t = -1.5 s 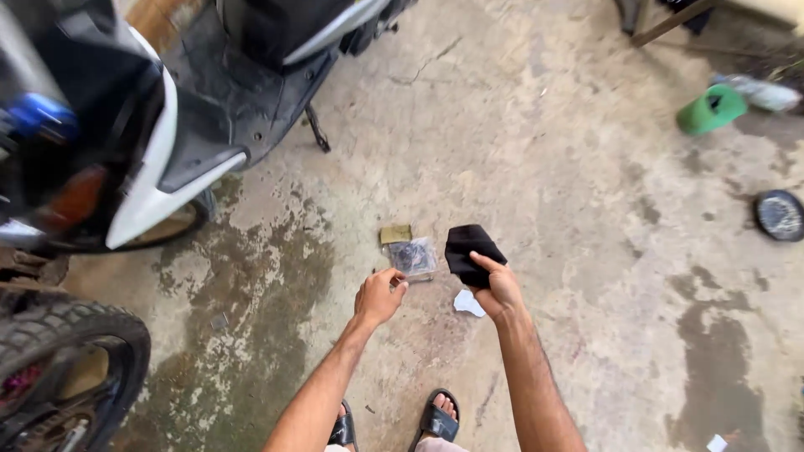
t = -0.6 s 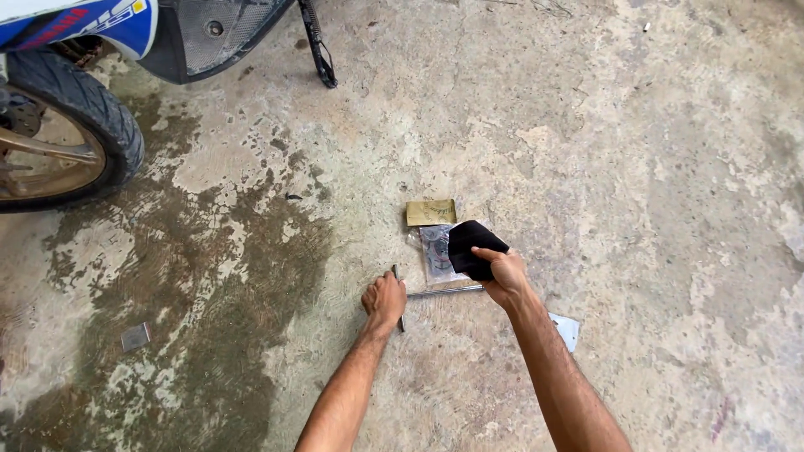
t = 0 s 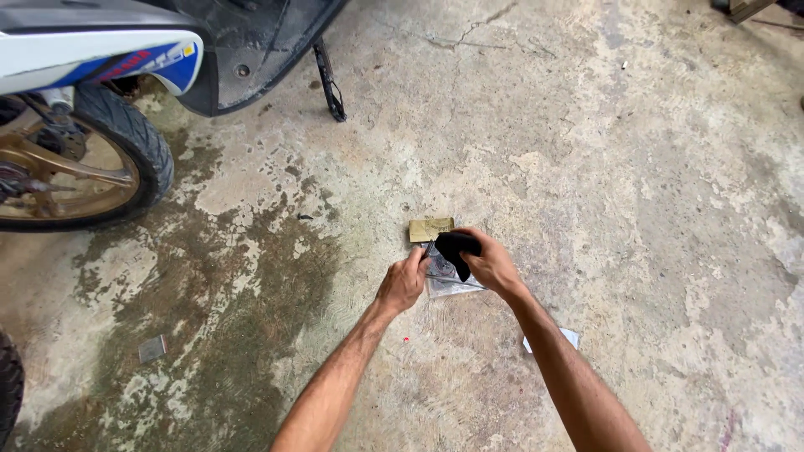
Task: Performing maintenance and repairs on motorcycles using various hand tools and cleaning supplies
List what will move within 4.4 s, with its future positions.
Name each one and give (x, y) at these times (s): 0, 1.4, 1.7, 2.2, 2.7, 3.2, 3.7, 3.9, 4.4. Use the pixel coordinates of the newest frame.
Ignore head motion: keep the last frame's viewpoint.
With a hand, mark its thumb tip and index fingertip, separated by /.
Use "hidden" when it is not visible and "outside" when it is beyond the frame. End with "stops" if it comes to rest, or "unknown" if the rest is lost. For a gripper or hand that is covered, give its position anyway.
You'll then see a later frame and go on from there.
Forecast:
black cloth: (455, 249) (405, 228) (417, 202) (423, 175) (428, 204) (444, 170) (464, 172) (462, 165) (411, 181)
metal T-handle socket wrench: (442, 277) (303, 224) (239, 225) (362, 269) (328, 221) (388, 269) (416, 324) (418, 349) (345, 344)
left hand: (428, 258)/(428, 261) (344, 166)/(365, 137) (287, 126)/(312, 120) (388, 198)/(397, 179) (360, 172)/(360, 164) (408, 200)/(410, 194) (430, 237)/(424, 226) (427, 243)/(415, 231) (383, 225)/(379, 215)
right hand: (454, 252)/(447, 228) (397, 220)/(396, 204) (428, 185)/(418, 170) (457, 134)/(425, 150) (416, 175)/(421, 183) (456, 169)/(459, 119) (464, 156)/(469, 141) (465, 148)/(471, 130) (447, 161)/(424, 134)

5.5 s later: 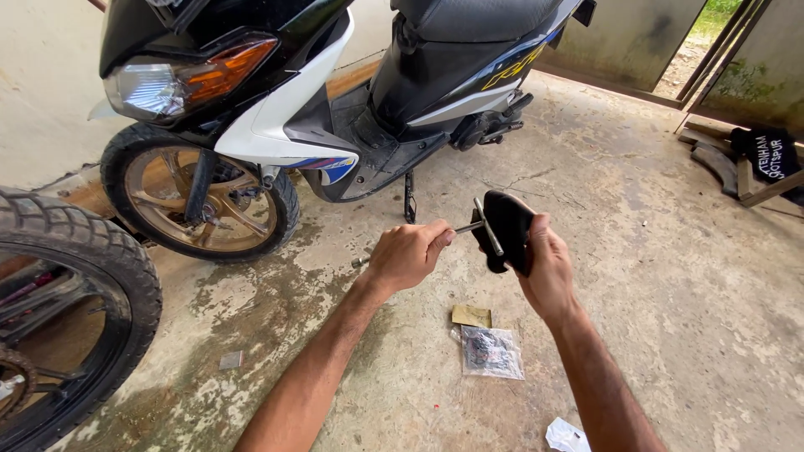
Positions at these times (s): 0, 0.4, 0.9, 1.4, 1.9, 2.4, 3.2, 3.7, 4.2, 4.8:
black cloth: (506, 231) (500, 256) (529, 235) (578, 183) outside hidden hidden hidden hidden hidden
metal T-handle socket wrench: (450, 234) (470, 253) (495, 223) (555, 159) outside hidden hidden hidden hidden hidden
left hand: (449, 234)/(445, 242) (465, 247)/(458, 272) (489, 220)/(488, 246) (547, 164)/(549, 182) outside outside unknown
right hand: (541, 205)/(502, 205) (494, 255)/(495, 227) (529, 226)/(532, 209) (612, 141)/(564, 161) outside unknown

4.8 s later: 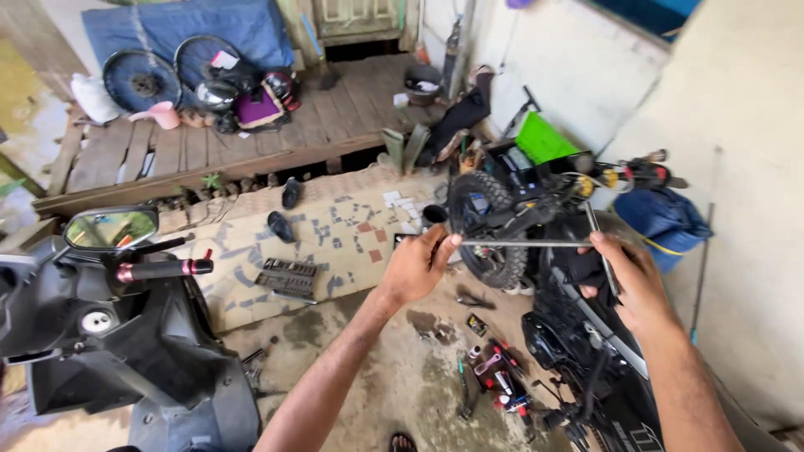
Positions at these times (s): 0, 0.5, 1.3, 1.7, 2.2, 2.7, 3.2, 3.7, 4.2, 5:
black cloth: (588, 270) (487, 161) (374, 61) (363, 46) (378, 19) (416, 10) (427, 12) (435, 43) (435, 91) (435, 202)
metal T-handle socket wrench: (523, 244) (440, 142) (338, 51) (333, 43) (356, 21) (400, 10) (420, 16) (437, 54) (439, 105) (434, 201)
left hand: (457, 243)/(436, 255) (388, 144)/(378, 160) (298, 48)/(298, 71) (299, 45)/(298, 66) (330, 25)/(331, 45) (374, 14)/(373, 32) (404, 19)/(398, 34) (431, 62)/(424, 71) (434, 114)/(431, 120) (424, 200)/(427, 204)
right hand: (593, 235)/(589, 249) (490, 129)/(483, 144) (368, 36)/(365, 51) (355, 23)/(355, 39) outside/(373, 11) outside/(417, 3) outside/(431, 8) (447, 32)/(440, 44) (443, 84)/(436, 92) (439, 197)/(434, 203)

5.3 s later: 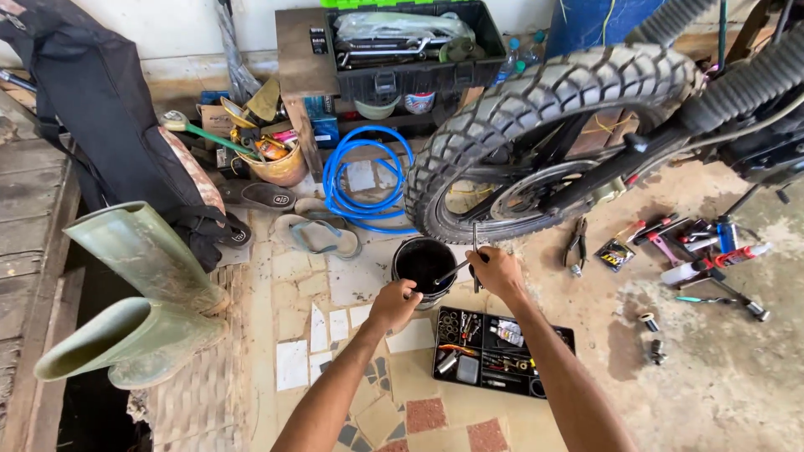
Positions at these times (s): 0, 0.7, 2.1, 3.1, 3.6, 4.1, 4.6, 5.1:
black cloth: (479, 269) hidden hidden (460, 252) (482, 296) (442, 279) (427, 293) (424, 284)
left hand: (421, 293)/(415, 285) (422, 293)/(420, 284) (412, 301)/(415, 289) (463, 296)/(457, 274) (476, 297)/(467, 290) (436, 280)/(424, 253) (443, 312)/(440, 297) (431, 295)/(431, 280)
right hand: (464, 257)/(471, 269) (452, 248)/(457, 248) (447, 253)/(456, 253) (452, 257)/(464, 238) (480, 284)/(489, 270) (461, 281)/(464, 271) (461, 290)/(464, 278) (464, 285)/(465, 270)

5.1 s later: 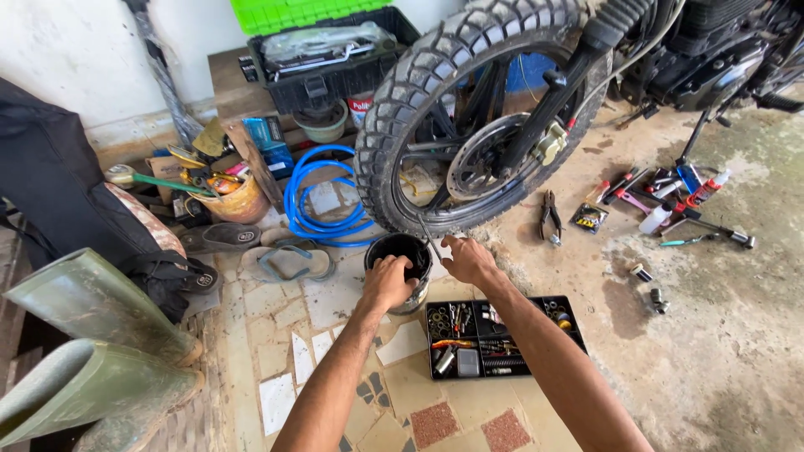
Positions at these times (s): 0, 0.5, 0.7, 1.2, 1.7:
black cloth: (404, 271) (396, 243) (404, 222) hidden hidden
metal T-handle socket wrench: (428, 249) (420, 231) (426, 237) hidden hidden
left hand: (414, 280)/(411, 267) (405, 242)/(402, 224) (414, 230)/(411, 206) (476, 158)/(474, 128) outside
right hand: (444, 263)/(443, 249) (447, 240)/(444, 212) (461, 231)/(456, 200) (521, 161)/(529, 113) outside

